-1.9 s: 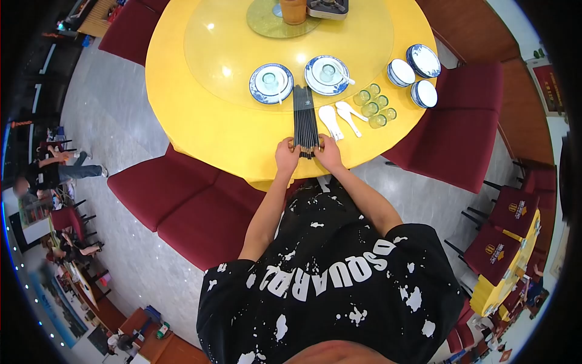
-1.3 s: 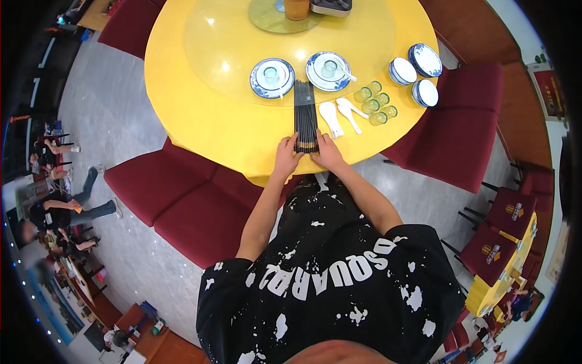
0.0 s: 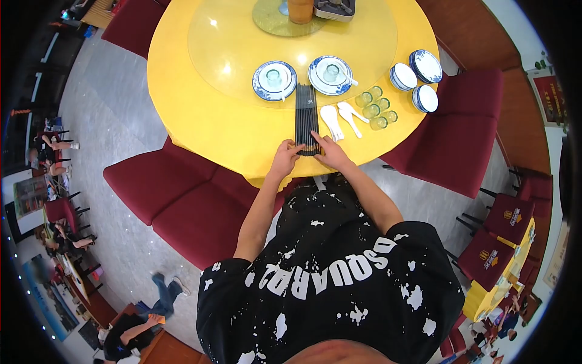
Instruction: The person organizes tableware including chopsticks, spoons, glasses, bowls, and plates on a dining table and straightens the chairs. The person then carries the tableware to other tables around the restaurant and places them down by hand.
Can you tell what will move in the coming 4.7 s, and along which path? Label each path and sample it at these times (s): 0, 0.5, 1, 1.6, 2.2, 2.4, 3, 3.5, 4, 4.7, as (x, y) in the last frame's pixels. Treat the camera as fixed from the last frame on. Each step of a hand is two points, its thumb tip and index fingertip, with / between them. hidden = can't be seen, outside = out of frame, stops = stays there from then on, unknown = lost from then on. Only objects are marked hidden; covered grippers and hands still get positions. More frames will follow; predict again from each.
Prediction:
white ceramic spoon: (281, 92) (281, 92) (281, 87) (323, 122) (328, 119) stops
white ceramic spoon: (348, 78) (348, 78) (345, 76) (355, 106) (355, 111) (355, 111) (355, 111) (351, 111) stops
left hand: (298, 157)/(303, 146) (289, 145)/(286, 131) (288, 87)/(287, 93) (318, 131)/(316, 131) (323, 133)/(324, 131) (338, 134)/(343, 136) (319, 151)/(321, 152) (291, 167)/(293, 166) (292, 172)/(295, 172) (294, 176)/(297, 176)
right hand: (317, 157)/(314, 133) (316, 138)/(321, 118) (352, 82)/(354, 78) (368, 122)/(366, 114) (357, 132)/(360, 123) (343, 131)/(338, 133) (352, 126)/(355, 123) (353, 125)/(358, 119) (352, 124)/(356, 122) (355, 121)/(358, 115)

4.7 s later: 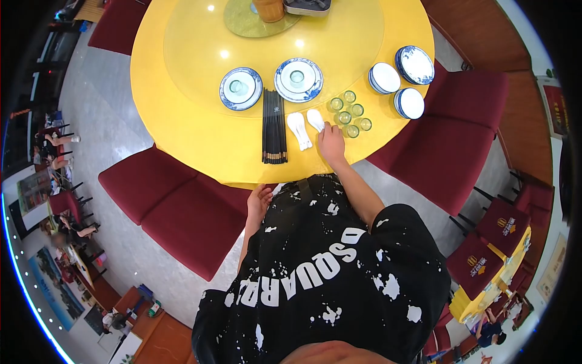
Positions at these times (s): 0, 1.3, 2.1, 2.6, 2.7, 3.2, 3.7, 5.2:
small green glass: (237, 87) (237, 87) (240, 86) (348, 153) (353, 150) stops
small green glass: (297, 77) (297, 77) (300, 76) (379, 144) (376, 142) (371, 138) stops
small white bowl: (240, 88) (240, 88) (240, 88) (240, 88) (240, 88) (240, 88) (240, 88) (395, 79)
small white bowl: (298, 78) (298, 78) (298, 78) (298, 78) (298, 78) (298, 78) (298, 78) (413, 101)
left hand: (260, 185)/(265, 184) (240, 158)/(245, 156) (250, 89)/(240, 77) (358, 152)/(343, 140) (361, 150)/(347, 137) (358, 143)/(345, 136) (336, 143)/(329, 138) (400, 92)/(411, 66)
right hand: (322, 131)/(326, 124) (317, 133)/(322, 126) (296, 86)/(306, 69) (377, 147)/(385, 138) (374, 145)/(382, 134) (369, 142)/(374, 126) (364, 104)/(366, 94) (415, 113)/(429, 89)

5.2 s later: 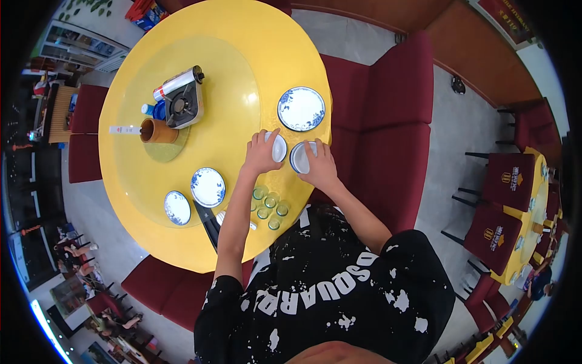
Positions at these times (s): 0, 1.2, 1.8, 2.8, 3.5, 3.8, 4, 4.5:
blue and white plate: (177, 208) (177, 208) (177, 198) (264, 114) (299, 106) stops
blue and white plate: (208, 187) (208, 187) (203, 184) (311, 107) (300, 109) (301, 109) (302, 109) hidden
left hand: (279, 164)/(277, 129) (190, 216)/(177, 218) (184, 211)/(185, 210) (249, 130)/(253, 128) (276, 113)/(277, 111) (276, 109)/(276, 106) (277, 110)/(277, 104) (269, 143)/(261, 131)
right hand: (303, 175)/(307, 141) (221, 183)/(222, 171) (212, 172)/(214, 169) (333, 108)/(334, 105) (326, 102)/(325, 99) (327, 104)/(326, 100) (326, 103)/(325, 99) (335, 116)/(333, 112)

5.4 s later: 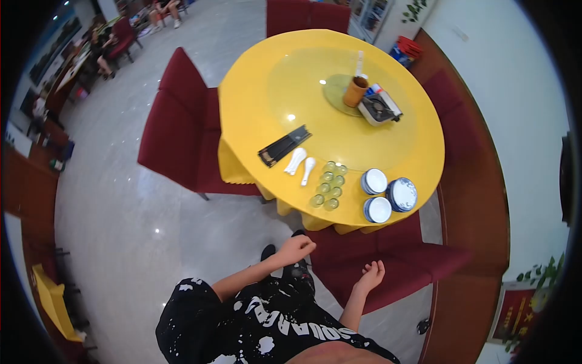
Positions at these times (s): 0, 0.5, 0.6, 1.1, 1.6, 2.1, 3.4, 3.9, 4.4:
left hand: (313, 246)/(310, 247) (328, 283)/(326, 279) (347, 292)/(345, 287) (379, 306)/(379, 302) (386, 294)/(380, 293) (450, 271)/(449, 269) (450, 279)/(447, 271) stops
right hand: (376, 263)/(380, 260) (376, 303)/(380, 297) (373, 314)/(379, 307) (407, 313)/(411, 305) (460, 281)/(465, 277) (470, 252)/(469, 249) (471, 259)/(471, 255) stops

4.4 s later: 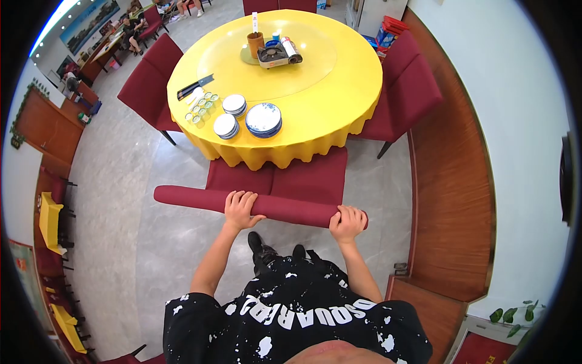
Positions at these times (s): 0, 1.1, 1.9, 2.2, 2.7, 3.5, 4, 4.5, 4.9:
maroon dining chair: (307, 198) (305, 196) (319, 191) stops
maroon dining chair: (407, 98) (407, 98) (407, 98) (407, 98) (407, 98) (416, 86) (412, 84) (416, 81) (416, 79)
left hand: (268, 216)/(255, 195) (265, 211)/(253, 192) (322, 206)/(315, 199) (353, 202)/(344, 197) (362, 173)/(354, 176) (445, 93)/(435, 80) (441, 82)/(427, 79) (425, 58)/(417, 53) (424, 58)/(419, 54)
right hand: (340, 213)/(341, 208) (338, 211)/(340, 206) (395, 223)/(392, 221) (415, 216)/(412, 217) (442, 163)/(438, 166) (438, 69)/(436, 69) (419, 50)/(416, 49) (426, 53)/(418, 46) (422, 54)/(418, 50)

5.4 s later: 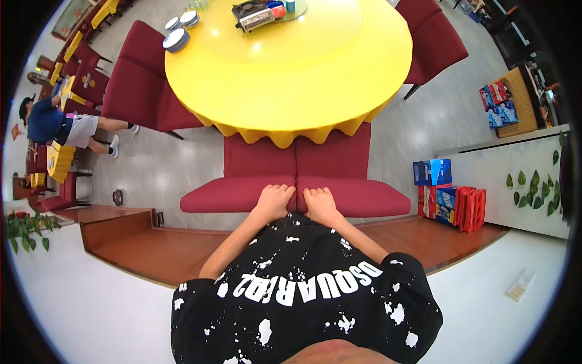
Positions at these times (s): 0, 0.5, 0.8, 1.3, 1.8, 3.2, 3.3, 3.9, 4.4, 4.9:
maroon dining chair: (344, 185) (348, 183) (349, 186) (343, 189) (340, 186) (267, 199) (267, 199) (267, 199) hidden hidden
left hand: (287, 207)/(292, 190) (292, 209)/(297, 194) (298, 220)/(301, 202) (298, 222)/(305, 200) (319, 220)/(319, 196) (391, 188)/(376, 189) (395, 194)/(386, 202) (465, 62)/(458, 57) (475, 50)/(465, 40) (458, 28)/(449, 19)
right hand: (308, 211)/(309, 197) (311, 213)/(310, 202) (313, 221)/(313, 209) (368, 194)/(377, 184) (402, 197)/(400, 204) (446, 144)/(443, 149) (454, 137)/(451, 140) (471, 118)/(469, 120) (475, 111)/(473, 113) (464, 62)/(463, 64)

